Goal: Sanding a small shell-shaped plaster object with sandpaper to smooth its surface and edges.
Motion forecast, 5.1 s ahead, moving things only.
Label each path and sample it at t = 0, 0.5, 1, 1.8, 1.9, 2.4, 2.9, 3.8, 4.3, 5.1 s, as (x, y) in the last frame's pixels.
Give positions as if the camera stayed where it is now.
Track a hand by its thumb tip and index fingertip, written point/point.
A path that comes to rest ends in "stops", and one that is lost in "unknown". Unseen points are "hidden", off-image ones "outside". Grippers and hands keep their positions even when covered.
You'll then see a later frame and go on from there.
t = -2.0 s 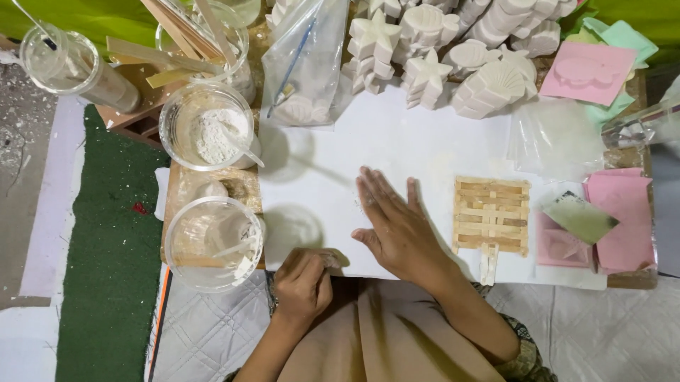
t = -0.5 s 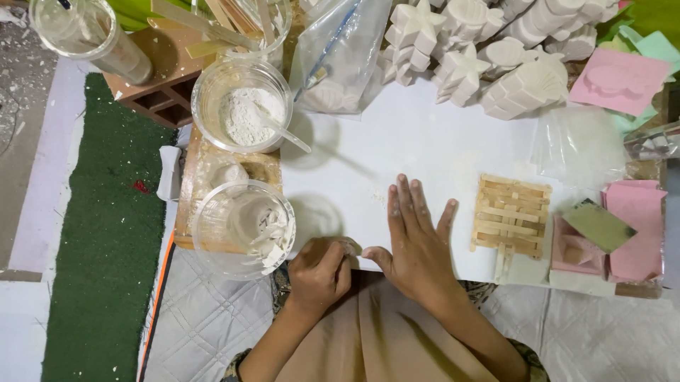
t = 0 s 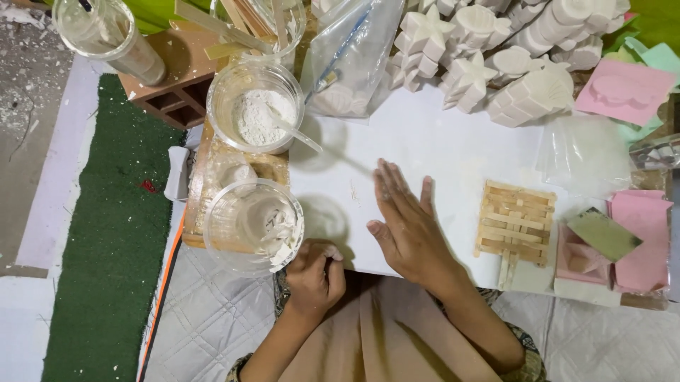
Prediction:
right hand: (367, 222)/(375, 174) (349, 241)/(369, 191) (348, 223)/(353, 175) (352, 214)/(342, 174) (351, 214)/(343, 176) (340, 200)/(348, 194) (336, 192)/(354, 190) (341, 73)/(353, 78) (259, 8)/(260, 3) (370, 180)/(349, 157)

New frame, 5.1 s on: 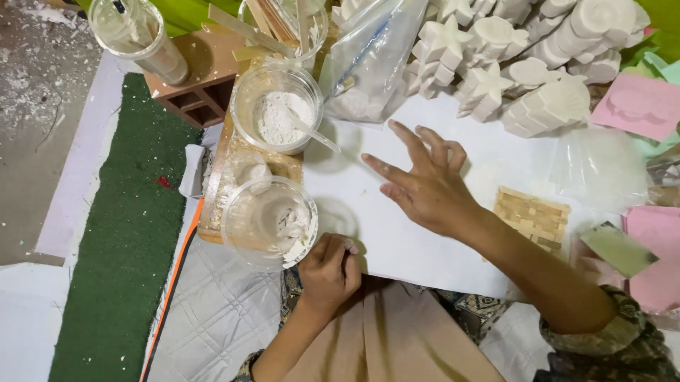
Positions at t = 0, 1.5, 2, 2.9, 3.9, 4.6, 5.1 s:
right hand: (383, 184)/(363, 162) (354, 197)/(363, 193) (350, 193)/(361, 194) (318, 19)/(331, 34) (381, 180)/(370, 153) (363, 216)/(354, 186) (352, 196)/(350, 195)

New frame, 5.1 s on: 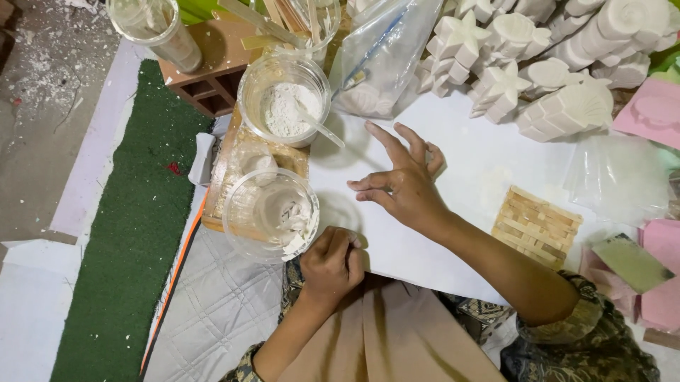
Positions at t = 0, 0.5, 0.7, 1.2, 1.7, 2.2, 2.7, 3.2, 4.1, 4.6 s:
woven wooden stick mat: (535, 230) (535, 230) (535, 230) (535, 230) (535, 230) (535, 230) (535, 230) (535, 230) (576, 244) (577, 245)
left hand: (348, 240)/(355, 248) (346, 240)/(354, 249) (349, 240)/(355, 248) (348, 240)/(355, 250) (343, 249)/(353, 249) (343, 245)/(352, 251) (357, 236)/(366, 238) (419, 240)/(415, 246) (556, 273)/(571, 225) (567, 277)/(565, 223)
right hand: (356, 193)/(355, 192) (347, 192)/(357, 191) (346, 191)/(362, 193) (356, 138)/(376, 140) outside/(320, 7) outside/(322, 10) (416, 21)/(399, 28) (628, 232)/(632, 200) (605, 294)/(593, 276) outside

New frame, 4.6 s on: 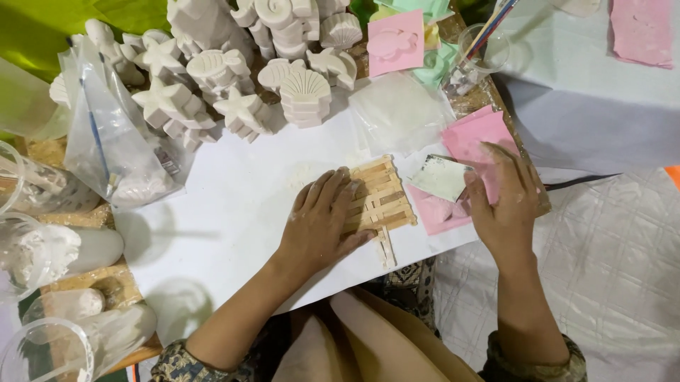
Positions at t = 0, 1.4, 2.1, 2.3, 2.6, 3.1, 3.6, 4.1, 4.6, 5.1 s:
folded gray-green sandpaper: (440, 178) (287, 183) (280, 202) (276, 207) (276, 207) (276, 207) (276, 207) (276, 207) (275, 199) (259, 148)
white plaster scallop shell: (305, 88) (305, 88) (302, 91) (281, 93) (245, 146) (241, 157) (243, 162) (210, 142) (206, 143) (212, 150)
woven wooden stick mat: (374, 197) (340, 206) stops
left hand: (373, 233)/(353, 186) (274, 185)/(258, 175) (268, 195)/(258, 168) (265, 183)/(243, 156) (233, 177)/(194, 126) (236, 176)/(224, 163) (239, 180)/(227, 167) (193, 157)/(191, 156) (190, 159)/(188, 159) (196, 166)/(193, 162)
right hand: (470, 170)/(481, 149) (285, 162)/(299, 182) (289, 112)/(305, 53) (264, 120)/(285, 48) (236, 167)/(246, 110) (225, 182)/(215, 158) (220, 193)/(216, 133) (280, 194)/(290, 162) (277, 206)/(282, 192) (267, 134)/(247, 127)

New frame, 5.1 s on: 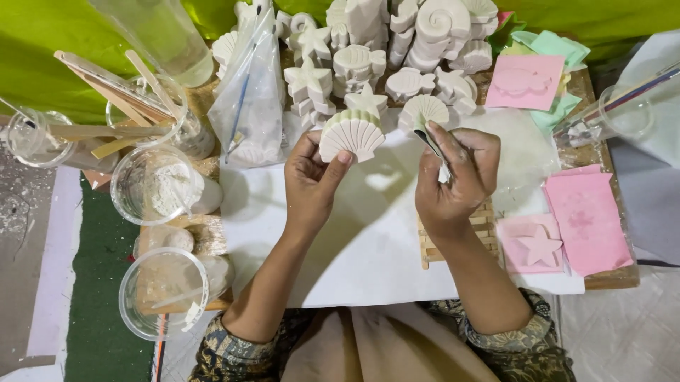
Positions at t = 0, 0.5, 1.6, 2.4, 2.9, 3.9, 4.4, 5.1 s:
folded gray-green sandpaper: (435, 151) (384, 157) (388, 159) (395, 154) (405, 170) (387, 169) (410, 154) (410, 148)
white plaster scallop shell: (352, 137) (345, 134) (345, 133) (340, 132) (340, 132) (348, 137) (358, 147) (363, 155)
left hand: (350, 149)/(342, 144) (342, 146)/(334, 144) (345, 147)/(335, 146) (341, 147)/(328, 147) (339, 147)/(327, 145) (347, 151)/(335, 149) (351, 162)/(344, 153) (352, 171)/(344, 154)
right hand: (439, 139)/(429, 128) (394, 152)/(379, 147) (396, 154)/(382, 139) (403, 154)/(363, 141) (407, 159)/(381, 136) (390, 155)/(387, 151) (415, 158)/(407, 149) (407, 148)/(405, 136)

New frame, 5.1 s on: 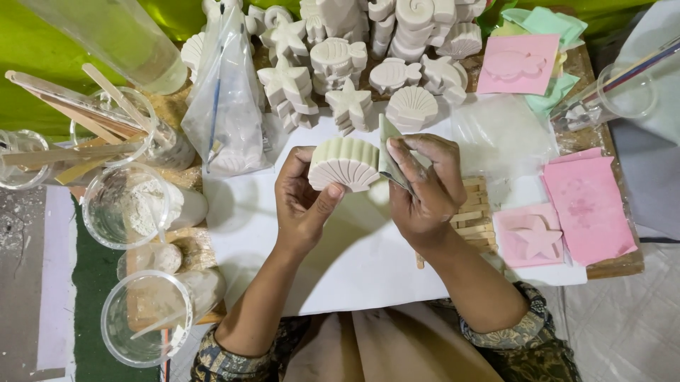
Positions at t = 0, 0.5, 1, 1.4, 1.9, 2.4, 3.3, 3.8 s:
folded gray-green sandpaper: (393, 157) (393, 161) (393, 162) (394, 162) (400, 154) (402, 168) (388, 155) (387, 162)
right hand: (390, 156)/(387, 143) (389, 160)/(386, 152) (389, 159)/(385, 151) (392, 161)/(383, 152) (402, 154)/(394, 142) (401, 163)/(395, 158) (397, 153)/(384, 146) (387, 160)/(376, 152)

